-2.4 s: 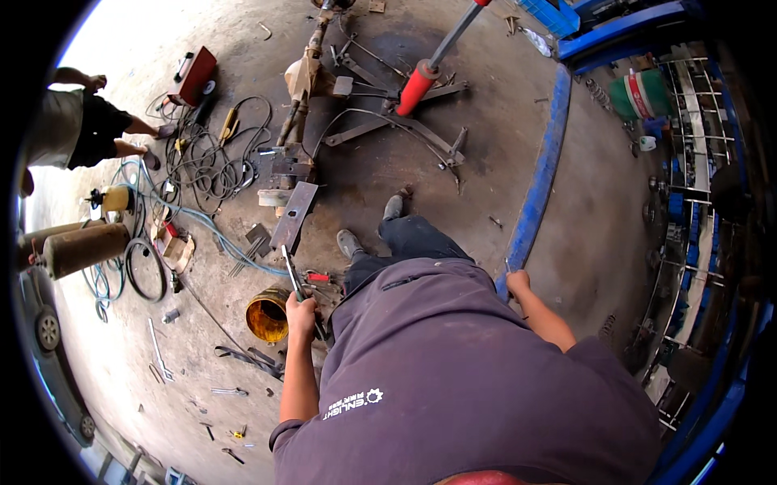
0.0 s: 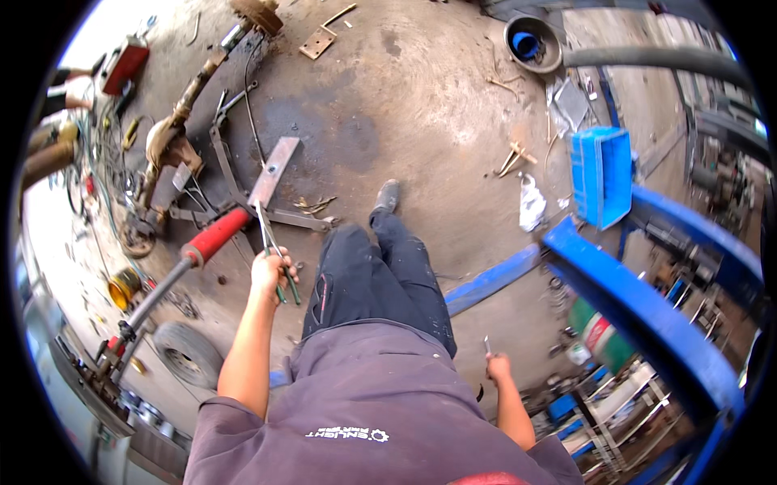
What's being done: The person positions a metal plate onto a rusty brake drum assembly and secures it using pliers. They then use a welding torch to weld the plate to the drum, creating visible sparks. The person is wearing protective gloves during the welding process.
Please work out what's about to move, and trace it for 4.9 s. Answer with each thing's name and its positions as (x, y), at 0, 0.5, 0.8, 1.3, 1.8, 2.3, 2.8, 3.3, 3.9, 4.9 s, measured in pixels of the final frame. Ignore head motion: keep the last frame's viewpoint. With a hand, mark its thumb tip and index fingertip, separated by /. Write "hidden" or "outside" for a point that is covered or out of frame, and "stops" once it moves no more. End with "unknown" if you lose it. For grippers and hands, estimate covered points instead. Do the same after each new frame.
drilled metal channel plate: (273, 170) (246, 86) (235, 51) (217, 5) (204, 14) (211, 33) (245, 33) (244, 38) stops
green-handled pliers: (271, 245) (264, 136) (260, 84) (254, 1) outside outside (218, 27) (213, 32) (207, 41) (213, 39)
silver combination wrench: (488, 347) (533, 104) (527, 13) outside hidden hidden (150, 22) (177, 44) (189, 44) (212, 47)
left hand: (283, 260)/(284, 249) (293, 146)/(292, 140) (278, 81)/(277, 78) outside outside outside (208, 31)/(208, 30) (198, 33)/(203, 34) (192, 41)/(198, 39) (198, 41)/(206, 39)
right hand: (485, 353)/(486, 360) (563, 110)/(564, 120) (533, 14)/(540, 24) outside unknown

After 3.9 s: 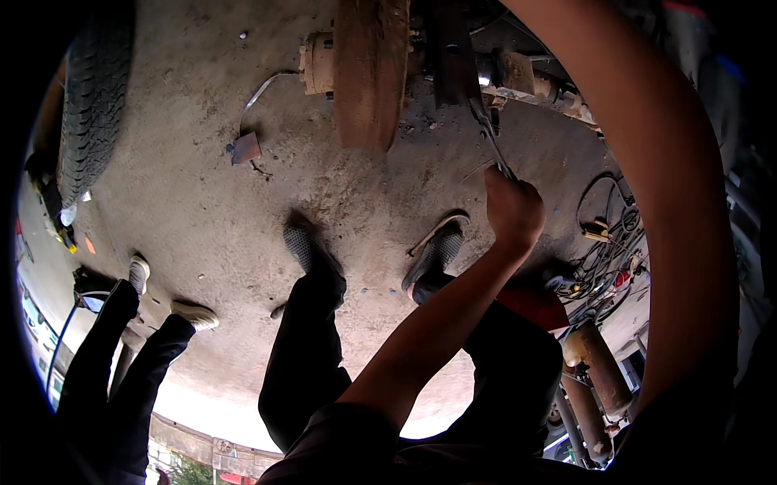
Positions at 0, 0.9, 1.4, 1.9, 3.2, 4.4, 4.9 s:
drilled metal channel plate: (453, 51) (449, 42) (478, 65) (526, 110) (557, 164) (455, 62) (457, 62)
green-handled pliers: (497, 148) (465, 134) (422, 145) (385, 187) (562, 98) outside outside
silver combination wrench: (589, 168) (588, 79) (504, 187) (634, 272) (467, 200) (462, 259) (478, 244)
left hand: (517, 183)/(503, 175) (498, 178)/(483, 165) (466, 188)/(465, 172) (427, 258)/(443, 236) outside outside outside
right hand: outside (566, 73)/(557, 68) (487, 187)/(482, 193) (595, 231)/(595, 235) (455, 207)/(454, 206) (452, 271)/(448, 273) (470, 258)/(469, 259)

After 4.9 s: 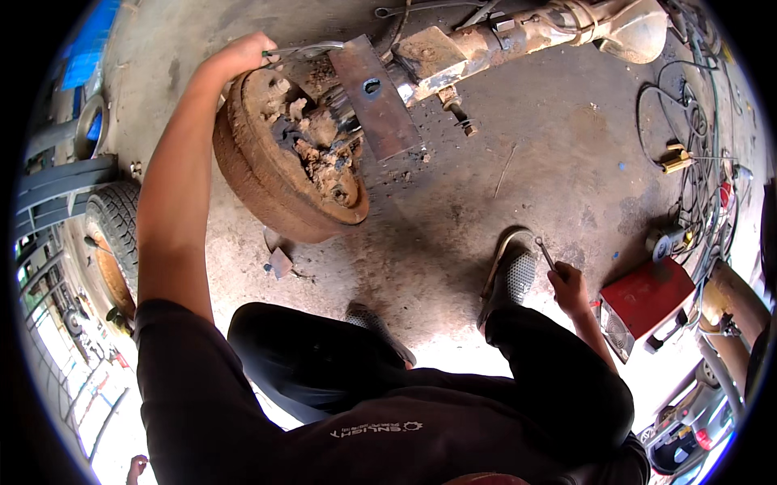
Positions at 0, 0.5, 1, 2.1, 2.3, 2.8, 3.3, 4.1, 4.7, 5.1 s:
drilled metal channel plate: (373, 92) (380, 103) (382, 94) (388, 112) stops
green-handled pliers: (295, 50) (342, 52) (314, 48) (183, 220) (191, 196) stops
silver combination wrench: (548, 256) (569, 246) (558, 273) stops
rusty axle with brake drums: (498, 40) (498, 40) (498, 40) (498, 40) (498, 40) (558, 47) (555, 41) (579, 31) (581, 21) (576, 23)
left hand: (265, 55)/(271, 57) (268, 70)/(268, 70) (248, 55)/(258, 55) (190, 219)/(194, 221) (165, 199)/(157, 202) (220, 92)/(219, 101) (227, 119)/(226, 109) (237, 170)/(223, 151) (276, 224)/(241, 198) (272, 217)/(238, 193)
right hand: (551, 273)/(553, 273) (562, 261)/(561, 261) (549, 283)/(549, 287) (542, 261)/(548, 251) (562, 195)/(566, 180) outside outside outside outside outside

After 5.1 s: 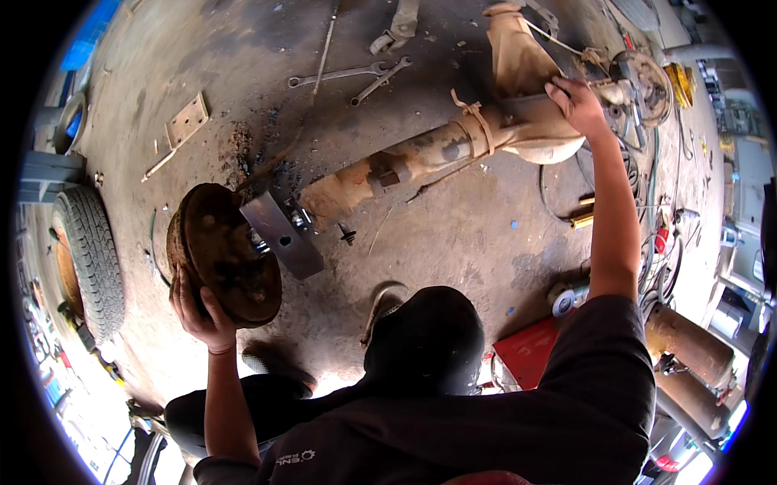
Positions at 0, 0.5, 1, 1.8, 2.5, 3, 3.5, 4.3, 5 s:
left hand: (200, 288)/(181, 269) (193, 276)/(176, 258) (195, 278)/(178, 259) (197, 282)/(179, 261) (183, 260)/(171, 239) (324, 72)/(318, 60) (359, 43)/(356, 36) (380, 51)/(370, 46) outside
right hand: (548, 88)/(554, 79) (557, 99)/(561, 89) (559, 101)/(563, 93) (558, 96)/(564, 89) (560, 102)/(565, 96) (551, 106)/(557, 98) (551, 105)/(556, 97) (553, 110)/(559, 102) (551, 112)/(557, 105)

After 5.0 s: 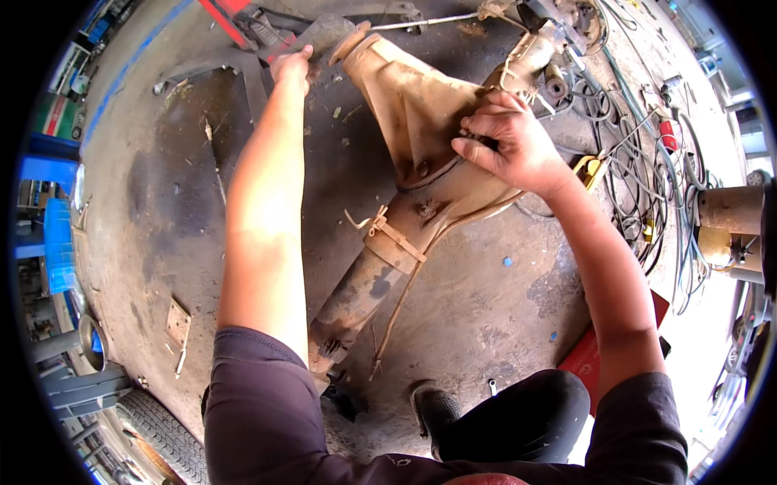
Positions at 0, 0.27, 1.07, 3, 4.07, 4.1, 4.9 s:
rusty axle with brake drums: (388, 249) (399, 251) (403, 261) (309, 387) stops
gray metal block: (325, 36) (334, 41) (341, 82) hidden hidden hidden hidden
left hand: (317, 47)/(316, 56) (324, 51)/(319, 61) (327, 75)/(322, 80) (256, 426)/(257, 431) (279, 472)/(281, 472) (279, 479)/(282, 479) (383, 444)/(377, 443)
right hand: (467, 152)/(472, 133) (474, 153)/(478, 134) (473, 151)/(478, 133) (544, 403)/(555, 386) (418, 411)/(431, 406) (409, 409)/(422, 404) (447, 414)/(446, 408)

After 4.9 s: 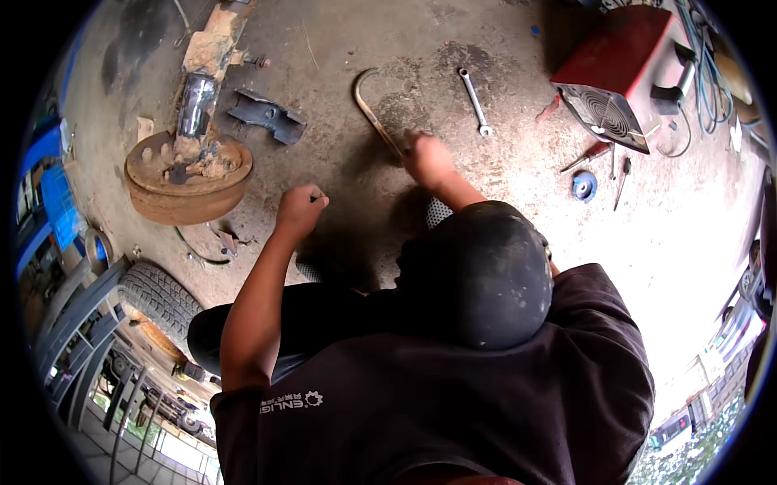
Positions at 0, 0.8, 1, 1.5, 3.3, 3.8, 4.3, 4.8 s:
green-handled pliers: (192, 251) (192, 251) (192, 251) (192, 251) (200, 236) (200, 244) (151, 280) (307, 228)
hooked metal rod: (373, 116) (376, 105) (347, 116) (281, 114) (275, 64) (367, 79) (426, 108) (427, 125)
left hand: (326, 199)/(320, 201) (328, 208)/(317, 211) (322, 211)/(313, 214) (326, 237)/(318, 239) (236, 234)/(241, 241) (228, 254)/(230, 253) (177, 326)/(173, 322) (303, 296)/(302, 278)
right hand: (418, 148)/(416, 141) (403, 150)/(404, 138) (373, 152)/(374, 143) (316, 124)/(327, 124) (318, 83)/(349, 87) (399, 86)/(424, 94) (445, 135)/(458, 122) (369, 251)/(358, 226)

